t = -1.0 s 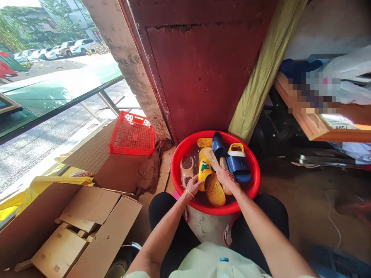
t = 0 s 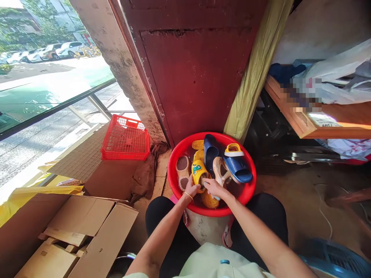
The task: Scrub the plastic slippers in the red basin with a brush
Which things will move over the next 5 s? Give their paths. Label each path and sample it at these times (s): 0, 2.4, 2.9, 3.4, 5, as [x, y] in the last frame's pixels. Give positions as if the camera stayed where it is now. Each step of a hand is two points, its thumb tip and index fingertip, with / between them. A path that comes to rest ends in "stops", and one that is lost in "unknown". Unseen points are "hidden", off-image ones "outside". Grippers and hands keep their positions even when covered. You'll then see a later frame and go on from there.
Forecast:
long-handled scrub brush: [205, 181] [204, 175] [217, 166] [228, 150] [203, 161]
yellow slipper with green cartoon: [199, 170] hidden hidden [212, 160] [221, 160]
yellow slipper with teal insole: [210, 199] [210, 199] [210, 199] [188, 180] [187, 165]
right hand: [206, 184]/[203, 181] [214, 192]/[209, 181] [207, 187]/[217, 171] [215, 174]/[229, 158] [209, 174]/[205, 166]

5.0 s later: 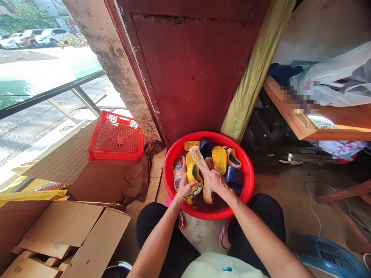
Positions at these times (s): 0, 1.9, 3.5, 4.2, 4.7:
long-handled scrub brush: [200, 161] [228, 144] [229, 169] [210, 166] [202, 167]
yellow slipper with teal insole: [194, 178] [207, 170] [218, 174] [216, 171] [216, 171]
left hand: [198, 183]/[194, 173] [183, 168]/[200, 171] [213, 176]/[209, 167] [195, 172]/[191, 166] [190, 179]/[178, 167]
right hand: [207, 175]/[202, 167] [222, 163]/[227, 150] [232, 191]/[232, 175] [219, 183]/[214, 169] [211, 180]/[207, 169]

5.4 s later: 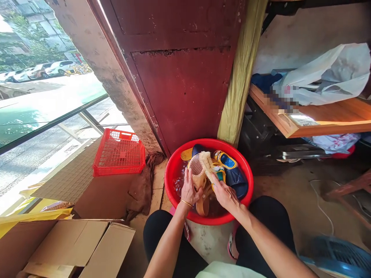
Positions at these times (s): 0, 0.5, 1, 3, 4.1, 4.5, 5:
long-handled scrub brush: [209, 168] [200, 174] [205, 166] [205, 188] [209, 182] [204, 176] [205, 199]
beige plastic sandal: [198, 171] [197, 169] [194, 172] [191, 178] [193, 173] [195, 171] [193, 175]
left hand: [199, 189]/[190, 170] [202, 184]/[188, 170] [201, 185]/[189, 171] [186, 172]/[200, 174] [191, 174]/[189, 170] [196, 175]/[190, 168] [190, 172]/[186, 168]
right hand: [216, 188]/[212, 174] [211, 194]/[204, 181] [213, 180]/[208, 171] [210, 204]/[205, 190] [219, 198]/[212, 184] [204, 183]/[200, 180] [211, 208]/[203, 199]

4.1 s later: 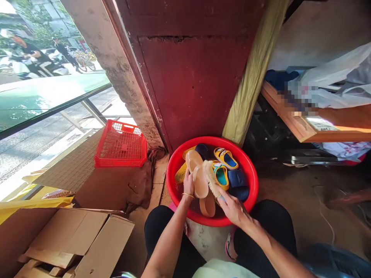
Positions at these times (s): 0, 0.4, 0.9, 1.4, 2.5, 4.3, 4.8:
long-handled scrub brush: [213, 182] [207, 176] [208, 199] [208, 201] [198, 174] [217, 171] [215, 170]
beige plastic sandal: [197, 173] [201, 171] [198, 175] hidden [185, 167] [183, 177] [183, 177]
right hand: [222, 200]/[216, 185] [207, 184]/[203, 179] [214, 210]/[206, 200] [219, 209]/[210, 199] [204, 194]/[203, 174] [230, 180]/[224, 175] [229, 181]/[222, 175]

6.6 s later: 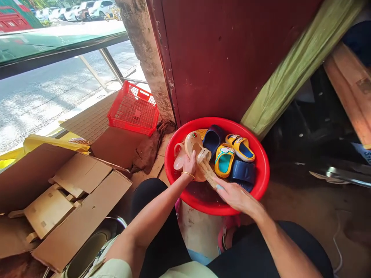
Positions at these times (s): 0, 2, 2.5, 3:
long-handled scrub brush: [209, 175] [205, 158] [208, 156] [252, 141]
beige plastic sandal: [196, 154] hidden [196, 170] [193, 143]
right hand: [220, 191]/[211, 178] [217, 184]/[212, 169] [220, 180]/[214, 166] [250, 163]/[254, 150]

